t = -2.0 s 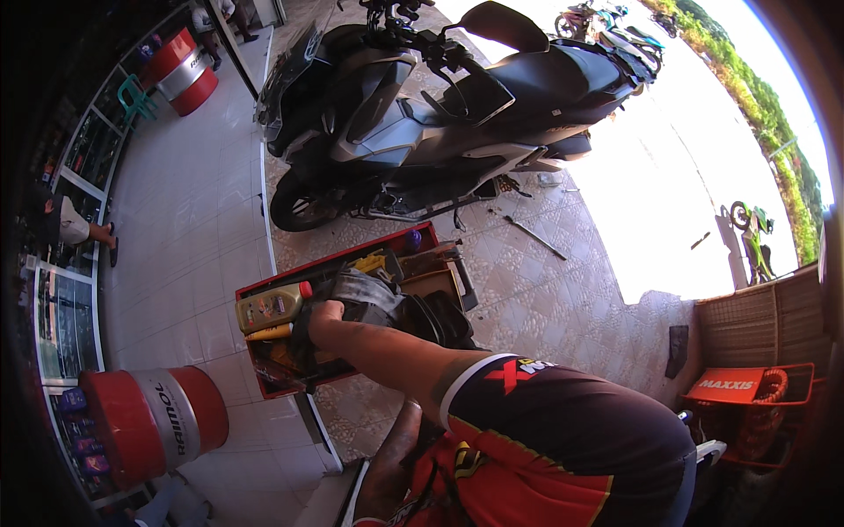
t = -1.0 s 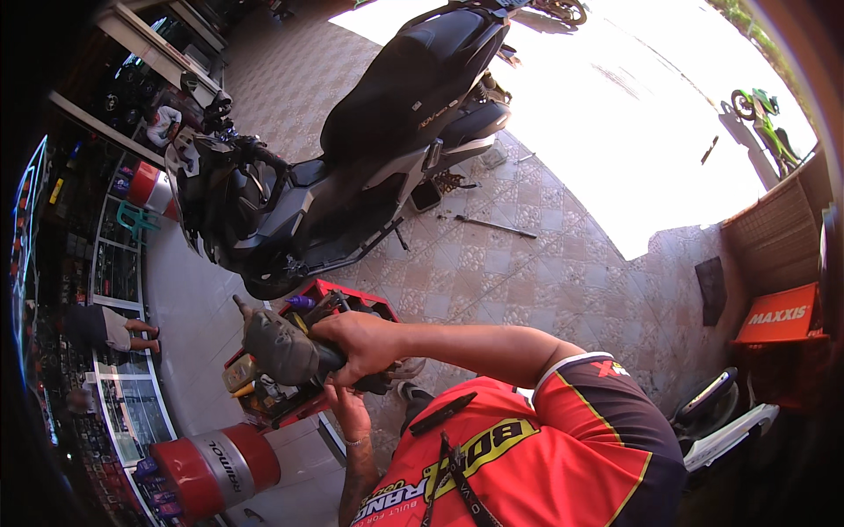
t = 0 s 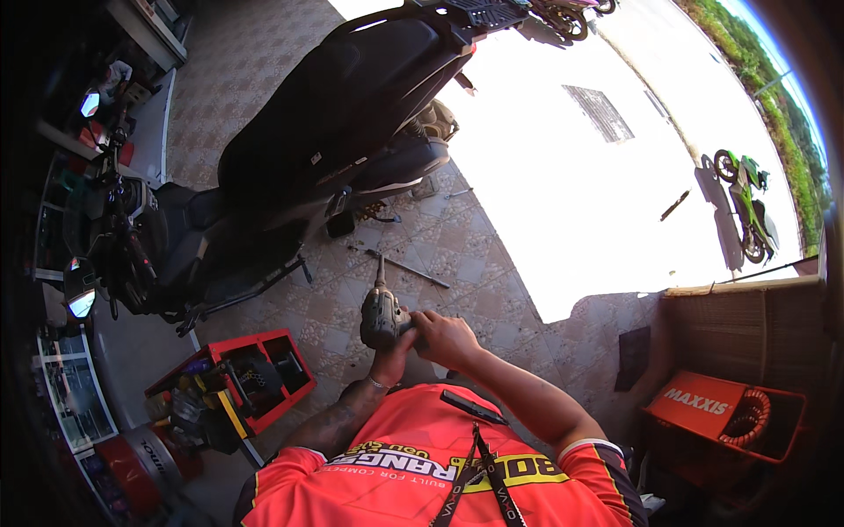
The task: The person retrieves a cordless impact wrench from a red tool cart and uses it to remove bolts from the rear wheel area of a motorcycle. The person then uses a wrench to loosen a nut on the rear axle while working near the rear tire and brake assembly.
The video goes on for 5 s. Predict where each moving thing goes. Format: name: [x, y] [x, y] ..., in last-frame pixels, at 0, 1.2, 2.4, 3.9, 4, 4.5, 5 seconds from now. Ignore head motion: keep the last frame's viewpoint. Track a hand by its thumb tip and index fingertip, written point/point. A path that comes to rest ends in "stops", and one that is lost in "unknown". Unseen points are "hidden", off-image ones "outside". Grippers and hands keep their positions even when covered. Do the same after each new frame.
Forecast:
cordless impact wrench: [384, 318] [457, 242] [439, 227] [433, 227] stops
left hand: [410, 329]/[405, 309] [475, 246]/[466, 243] [454, 229]/[442, 225] stops
right hand: [420, 347]/[418, 318] [492, 215]/[491, 218] [433, 218]/[430, 218] [442, 222]/[440, 221] [439, 225]/[438, 224] [433, 211]/[428, 211] [426, 202]/[419, 201]

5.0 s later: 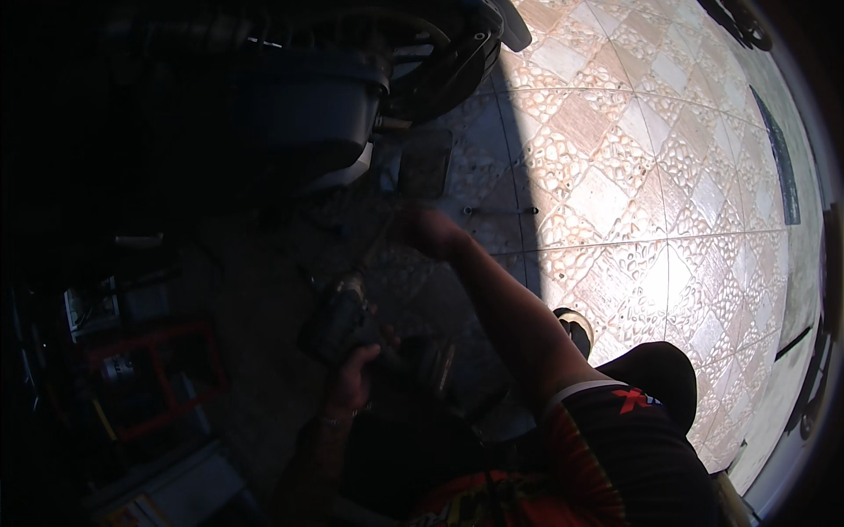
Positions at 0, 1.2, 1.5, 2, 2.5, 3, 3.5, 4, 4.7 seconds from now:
cordless impact wrench: [339, 320] [347, 322] [353, 314] [369, 291] [399, 280] [402, 276] [404, 273] [418, 271] [412, 269]
left hand: [374, 350]/[373, 310] [383, 349]/[376, 307] [390, 346]/[382, 300] [392, 323]/[377, 284] [418, 329]/[401, 290] [412, 319]/[406, 290] [416, 316]/[411, 291] [432, 308]/[423, 286] [430, 305]/[408, 279]
right hand: [394, 220]/[389, 209] [387, 209]/[381, 208] [402, 206]/[404, 195] [394, 334]/[386, 265] [436, 305]/[429, 260] [444, 298]/[439, 256] [449, 293]/[442, 251] [458, 284]/[450, 249] [427, 279]/[431, 250]

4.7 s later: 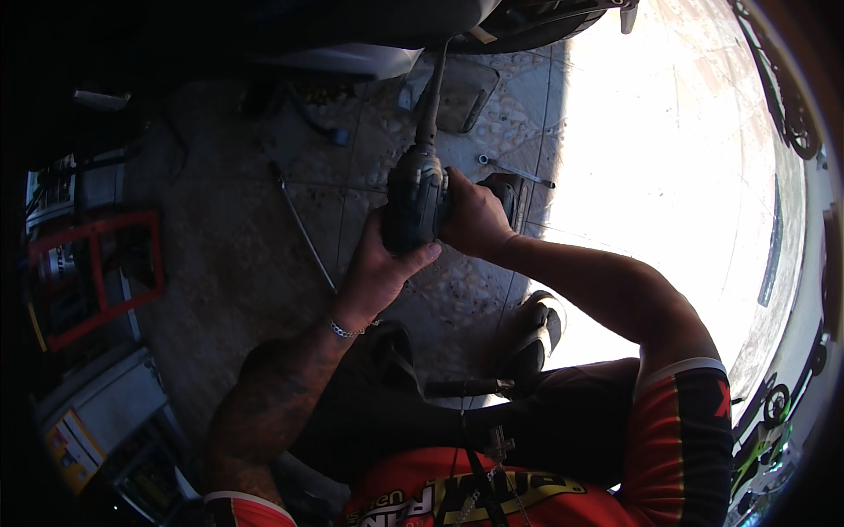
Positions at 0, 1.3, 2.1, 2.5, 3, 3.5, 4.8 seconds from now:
cordless impact wrench: [418, 200] [418, 208] [416, 215] [415, 217] [414, 222] [408, 219] [397, 204]
left hand: [436, 248]/[411, 210] [437, 252]/[408, 217] [435, 262]/[405, 218] [435, 266]/[404, 219] [435, 269]/[402, 221] [430, 267]/[400, 221] [421, 263]/[385, 206]
right hand: [428, 217]/[442, 186] [427, 222]/[439, 197] [428, 229]/[438, 198] [430, 231]/[438, 200] [428, 238]/[435, 200] [422, 239]/[437, 206] [421, 225]/[431, 183]

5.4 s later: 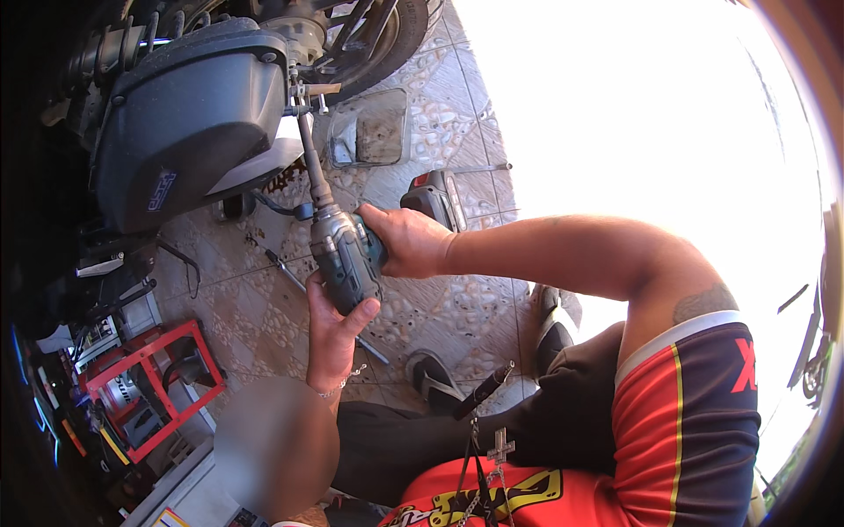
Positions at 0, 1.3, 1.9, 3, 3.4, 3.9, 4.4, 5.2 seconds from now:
cordless impact wrench: [347, 258] [341, 261] [341, 260] [353, 285] stops
left hand: [373, 302]/[337, 264] [364, 298]/[332, 269] [364, 297]/[332, 266] [379, 319]/[341, 292] [377, 313]/[344, 293] stops
right hand: [379, 263]/[371, 226] [374, 265]/[371, 241] [374, 266]/[358, 219] [384, 308]/[364, 265] [384, 297]/[363, 255] [337, 86]/[336, 103] [319, 104]/[315, 109] [319, 103]/[320, 106]

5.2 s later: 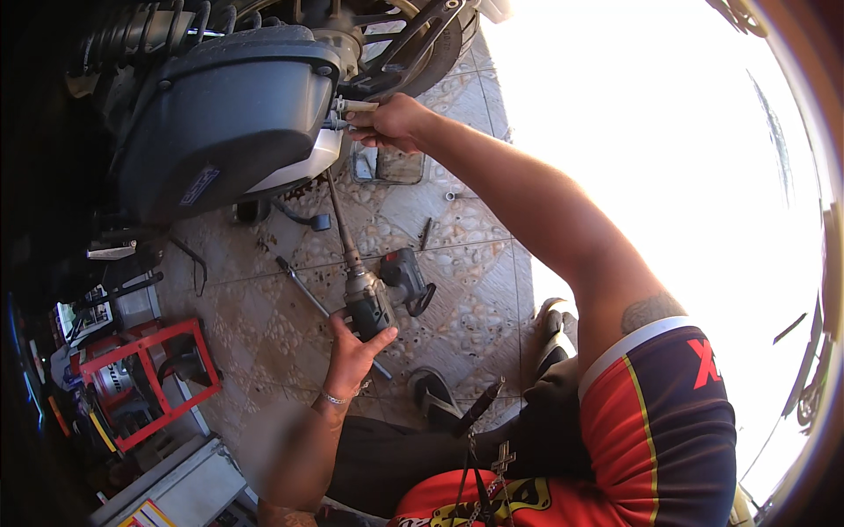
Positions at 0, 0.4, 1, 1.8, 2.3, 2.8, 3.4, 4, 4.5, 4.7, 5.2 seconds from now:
small silver bolt: hidden hidden hidden hidden hidden [352, 130] [371, 151] hidden hidden hidden hidden
right hand: [347, 119]/[347, 122] [341, 123]/[345, 124] [340, 119]/[347, 124] [351, 116]/[350, 122] [342, 120]/[350, 123] [353, 124]/[356, 126] [370, 168]/[374, 168] [397, 131]/[403, 133] [331, 92]/[317, 97] [322, 97]/[315, 102] [313, 101]/[308, 109]

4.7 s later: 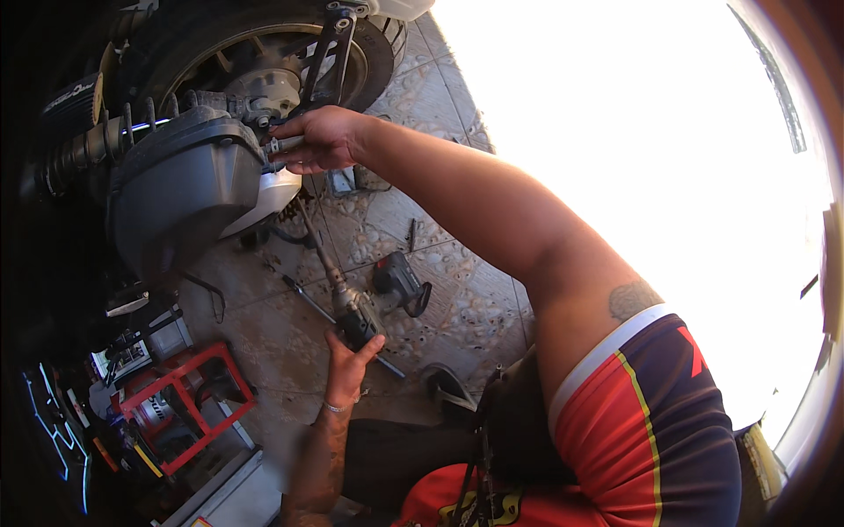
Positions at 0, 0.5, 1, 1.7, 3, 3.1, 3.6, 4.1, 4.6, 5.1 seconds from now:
cordless impact wrench: [357, 315] [357, 318] [358, 318] [358, 316] [368, 307] [368, 307] [372, 308] [367, 311] [372, 308] [377, 306]
left hand: [381, 338]/[352, 325] [380, 341]/[351, 325] [383, 338]/[351, 323] [385, 340]/[354, 325] [397, 330]/[357, 311] [397, 330]/[358, 310] [397, 333]/[363, 313] [395, 334]/[361, 312] [400, 331]/[366, 311] [406, 328]/[366, 308]
right hand: [272, 133]/[269, 138] [264, 139]/[265, 145] [263, 145]/[267, 150] [270, 139]/[264, 145] [330, 122]/[313, 95] [330, 122]/[315, 94] [320, 128]/[318, 119] [292, 119]/[282, 129] [300, 113]/[292, 127] [301, 102]/[284, 130]

